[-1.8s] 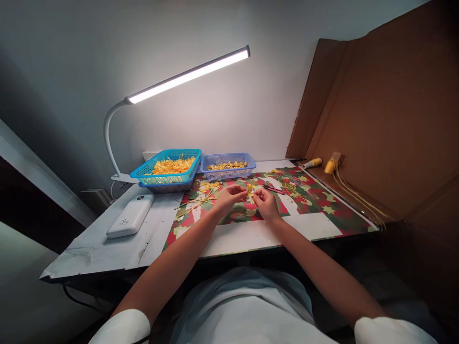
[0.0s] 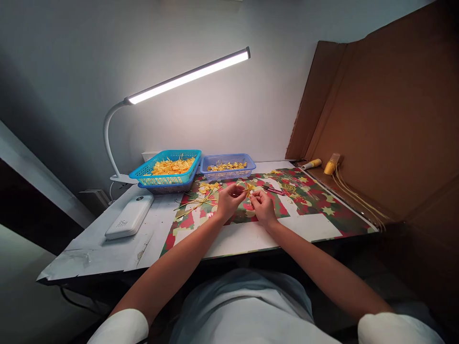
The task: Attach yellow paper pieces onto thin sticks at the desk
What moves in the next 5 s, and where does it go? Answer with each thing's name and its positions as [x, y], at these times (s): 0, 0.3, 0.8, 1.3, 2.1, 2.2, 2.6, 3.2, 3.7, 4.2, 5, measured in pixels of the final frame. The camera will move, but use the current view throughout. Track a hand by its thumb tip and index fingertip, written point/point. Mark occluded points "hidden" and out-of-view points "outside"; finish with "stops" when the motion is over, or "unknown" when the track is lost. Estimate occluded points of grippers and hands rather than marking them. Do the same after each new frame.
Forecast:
right hand: [250, 195]/[252, 199] [250, 195]/[252, 199] [250, 195]/[252, 199] [248, 195]/[251, 199] [246, 194]/[249, 198] [246, 194]/[248, 197] [248, 192]/[249, 193] [249, 192]/[250, 192] [249, 192]/[247, 192] [252, 191]/[249, 192] [262, 183]/[261, 184]

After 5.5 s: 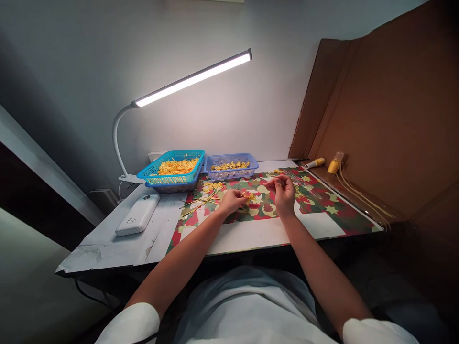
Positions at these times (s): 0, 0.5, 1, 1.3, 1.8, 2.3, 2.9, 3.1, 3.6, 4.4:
yellow paper flower bunch: [249, 199] [250, 201] [245, 203] [247, 203] [239, 194] [243, 197] [238, 198] stops
left hand: [249, 199]/[244, 203] [248, 202]/[245, 203] [247, 197]/[243, 202] [251, 191]/[250, 193] [237, 180]/[238, 179] [246, 187]/[246, 193] [239, 190]/[240, 196] [239, 191]/[239, 196] [238, 190]/[238, 199] [240, 192]/[237, 200]
right hand: [277, 178]/[276, 179] [279, 177]/[279, 180] [269, 180]/[269, 182] [251, 173]/[251, 175] [243, 183]/[245, 184] [244, 182]/[243, 183] [242, 194]/[244, 195] [242, 191]/[245, 193] [245, 188]/[246, 190] [245, 188]/[245, 190]

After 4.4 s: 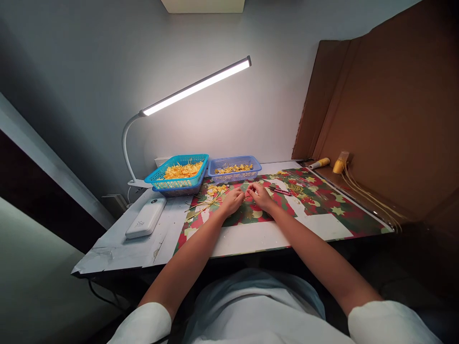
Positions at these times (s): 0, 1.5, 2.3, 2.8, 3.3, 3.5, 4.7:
yellow paper flower bunch: [242, 201] [246, 198] [249, 196] [252, 200] [250, 196] [247, 197] [249, 194]
left hand: [243, 194]/[240, 203] [244, 191]/[247, 188] [245, 193]/[246, 194] [245, 191]/[251, 188] [246, 197]/[247, 195] [241, 193]/[240, 190] [250, 195]/[250, 195]
right hand: [248, 190]/[249, 193] [248, 188]/[248, 190] [250, 185]/[250, 187] [253, 181]/[253, 184] [254, 184]/[254, 188] stops

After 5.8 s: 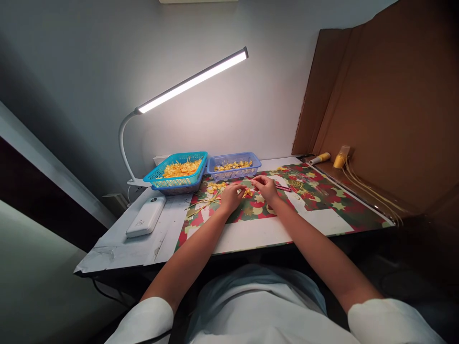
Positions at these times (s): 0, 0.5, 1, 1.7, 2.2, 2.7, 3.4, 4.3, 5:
left hand: [245, 190]/[248, 189] [243, 190]/[246, 189] [243, 191]/[246, 190] [247, 191]/[246, 192] [241, 190]/[244, 190] [242, 192]/[245, 190] [245, 181]/[245, 184] [239, 178]/[240, 179] [237, 178]/[239, 180]
right hand: [252, 180]/[253, 183] [252, 180]/[253, 182] [253, 178]/[254, 181] [252, 178]/[253, 180] [252, 178]/[253, 180] [254, 177]/[255, 178] [247, 182]/[246, 182] [242, 184]/[241, 184] [242, 186]/[242, 188]

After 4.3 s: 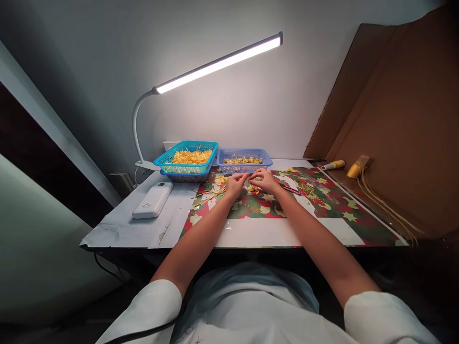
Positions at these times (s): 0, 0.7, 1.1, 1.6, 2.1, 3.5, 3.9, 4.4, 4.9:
yellow paper flower bunch: [253, 189] [253, 190] [253, 189] [254, 189] [254, 190] [259, 199] stops
left hand: [249, 174]/[250, 175] [247, 174]/[248, 176] [248, 175]/[249, 176] [248, 174]/[250, 176] [248, 173]/[250, 178] [260, 184]/[254, 194] [262, 181]/[257, 193] [260, 178]/[254, 191] [258, 177]/[252, 189]
right hand: [251, 181]/[249, 180] [250, 182]/[250, 184] [252, 184]/[252, 186] [250, 185]/[252, 184] [255, 185]/[254, 184] [261, 199]/[259, 196] [259, 197]/[259, 199] stops

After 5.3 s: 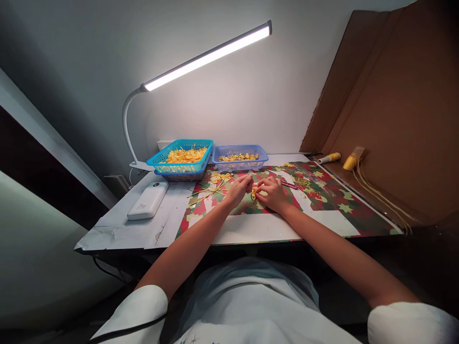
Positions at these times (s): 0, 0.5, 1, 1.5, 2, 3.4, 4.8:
small red thread snips: [288, 185] [288, 185] [288, 185] [285, 182] [268, 185] [263, 192] [263, 195]
left hand: [254, 173]/[248, 186] [257, 175]/[249, 188] [253, 172]/[246, 185] [249, 170]/[243, 183] [242, 165]/[239, 179] [252, 161]/[245, 175] [254, 168]/[248, 181]
right hand: [256, 192]/[256, 196] [257, 191]/[257, 195] [257, 191]/[257, 195] [284, 184]/[288, 183] [268, 187]/[266, 186] [263, 194]/[265, 195] [260, 195]/[266, 199]

